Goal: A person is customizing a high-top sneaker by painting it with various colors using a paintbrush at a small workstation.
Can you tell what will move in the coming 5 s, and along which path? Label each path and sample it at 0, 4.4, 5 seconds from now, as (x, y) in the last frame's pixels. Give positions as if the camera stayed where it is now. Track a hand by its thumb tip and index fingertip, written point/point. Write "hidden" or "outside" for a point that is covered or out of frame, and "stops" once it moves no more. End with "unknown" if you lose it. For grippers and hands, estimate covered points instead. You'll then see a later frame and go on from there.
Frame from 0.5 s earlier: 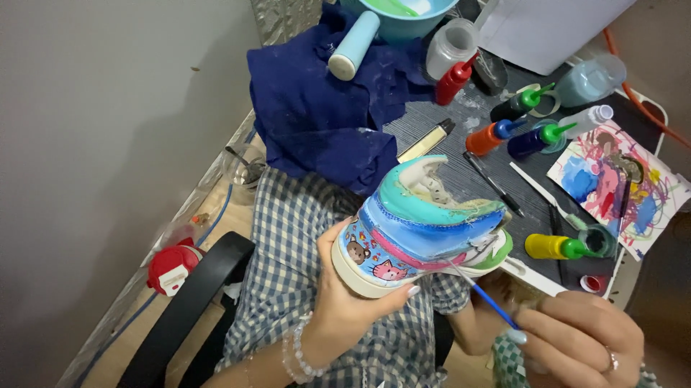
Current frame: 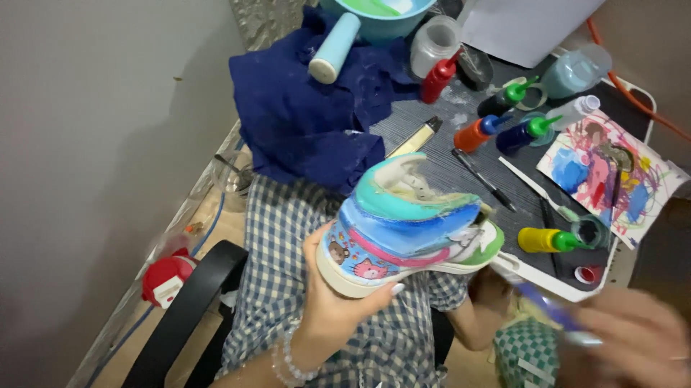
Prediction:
painted high-top sneaker: (408, 228) (419, 218) (416, 219)
thin blue paintbrush: (559, 315) (490, 321) (485, 299)
right hand: (605, 366)/(595, 344) (508, 339)/(511, 334) (513, 316)/(496, 308)

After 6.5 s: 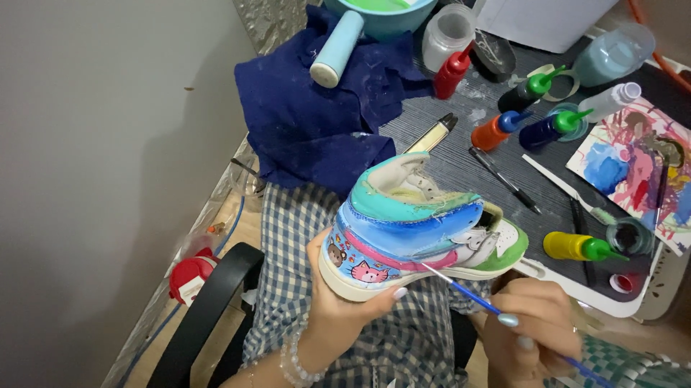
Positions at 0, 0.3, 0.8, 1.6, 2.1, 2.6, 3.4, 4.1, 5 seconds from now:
painted high-top sneaker: (418, 228) (418, 228) (418, 229) (418, 229) (416, 225) (416, 227) (416, 226) (412, 225) (398, 222)
thin blue paintbrush: (503, 317) (508, 316) (522, 316) (544, 311) (501, 317) (503, 314) (501, 318) (507, 315) (545, 302)
left hand: (398, 295)/(349, 231) (398, 295)/(348, 230) (398, 295)/(348, 229) (397, 293)/(346, 227) (395, 285)/(345, 227) (393, 287)/(345, 225) (392, 285)/(346, 228) (386, 280)/(339, 229) (367, 263)/(325, 221)
right hand: (527, 331)/(507, 322) (528, 326)/(514, 319) (543, 332)/(529, 320) (566, 326)/(551, 317) (513, 326)/(492, 313) (513, 322)/(495, 309) (512, 330)/(492, 315) (509, 318)/(497, 308) (506, 310)/(547, 299)

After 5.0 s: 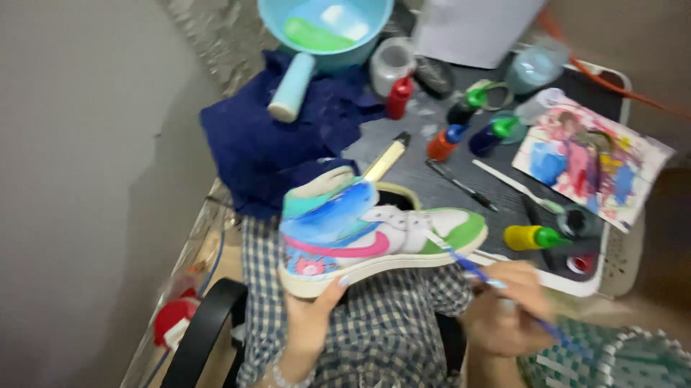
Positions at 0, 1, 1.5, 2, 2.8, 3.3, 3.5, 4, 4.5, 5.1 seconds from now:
thin blue paintbrush: (499, 288) (647, 51) (423, 297) (423, 274) (413, 278) (420, 276) (410, 287) (421, 291) (429, 283) (427, 282)
left hand: (344, 277)/(301, 243) (349, 276)/(314, 240) (351, 279)/(310, 244) (344, 271)/(311, 237) (341, 270)/(308, 237) (344, 273)/(311, 239) (346, 275)/(309, 242) (351, 280)/(310, 245) (354, 284)/(311, 249) (355, 288)/(309, 250)
right hand: (467, 300)/(501, 284) (648, 51)/(646, 54) (428, 302)/(426, 295) (423, 275)/(421, 269) (414, 277)/(411, 272) (419, 278)/(416, 272) (409, 287)/(404, 281) (418, 287)/(414, 282) (428, 281)/(427, 277) (421, 279)/(415, 275)

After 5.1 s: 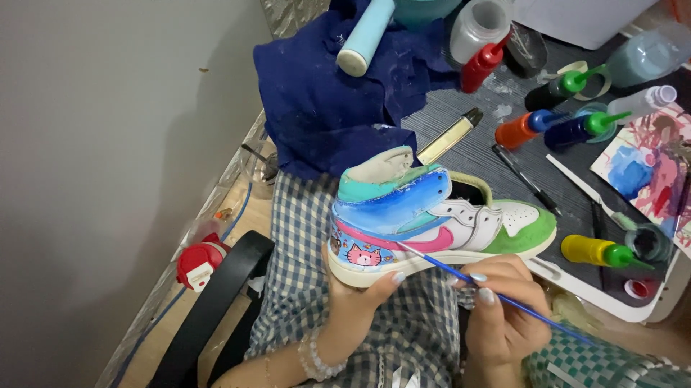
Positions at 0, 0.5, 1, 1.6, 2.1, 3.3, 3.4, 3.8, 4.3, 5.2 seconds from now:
painted high-top sneaker: (430, 223) (430, 223) (426, 225) (394, 233) (394, 230) (397, 232) (396, 232) (397, 232) (394, 229) (426, 226)
thin blue paintbrush: (491, 292) (510, 297) (628, 337) outside outside outside outside outside outside (510, 292)
left hand: (398, 276)/(350, 226) (397, 276)/(350, 225) (389, 278)/(348, 238) (378, 264)/(328, 220) (377, 263)/(327, 218) (379, 262)/(334, 222) (379, 262)/(334, 222) (379, 263)/(333, 221) (371, 265)/(330, 228) (394, 274)/(352, 225)
right hand: (486, 287)/(477, 280) (508, 288)/(503, 285) (630, 338)/(631, 336) outside outside outside/(689, 198) outside/(684, 198) outside/(681, 195) outside (521, 299)/(505, 289)

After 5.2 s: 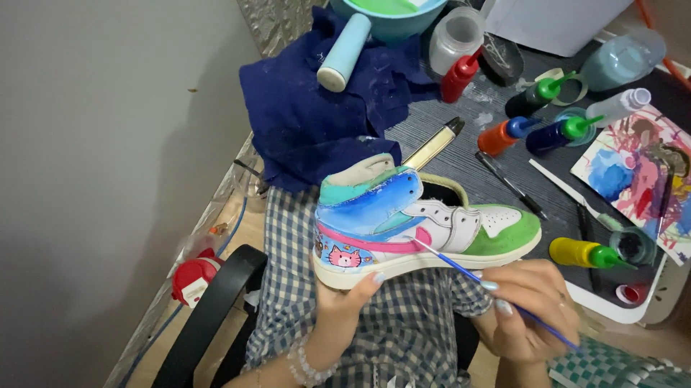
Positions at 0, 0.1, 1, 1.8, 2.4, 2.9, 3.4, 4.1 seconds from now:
painted high-top sneaker: (412, 228) (412, 229) (412, 229) (397, 231) (414, 230) stops
thin blue paintbrush: (492, 289) (495, 293) (508, 292) outside (630, 287) (504, 286) (487, 293) (480, 296)
right hand: (503, 295)/(488, 286) (505, 299)/(491, 289) (518, 297)/(505, 290) outside (657, 300)/(634, 282) (513, 293)/(500, 284) (496, 299)/(483, 288) (488, 302)/(476, 294)

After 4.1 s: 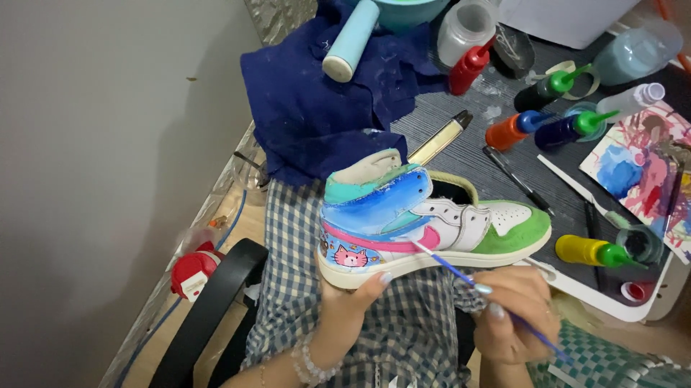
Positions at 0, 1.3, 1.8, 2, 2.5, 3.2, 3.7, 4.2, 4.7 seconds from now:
thin blue paintbrush: (488, 296) (515, 292) (522, 307) (516, 302) (505, 316) (505, 317) (497, 322) (479, 319) (518, 308)
right hand: (496, 303)/(483, 295) (522, 296)/(507, 284) (528, 307)/(512, 295) (521, 306)/(505, 291) (514, 321)/(494, 310) (509, 320)/(491, 310) (508, 328)/(490, 318) (497, 331)/(479, 323) (525, 313)/(508, 300)

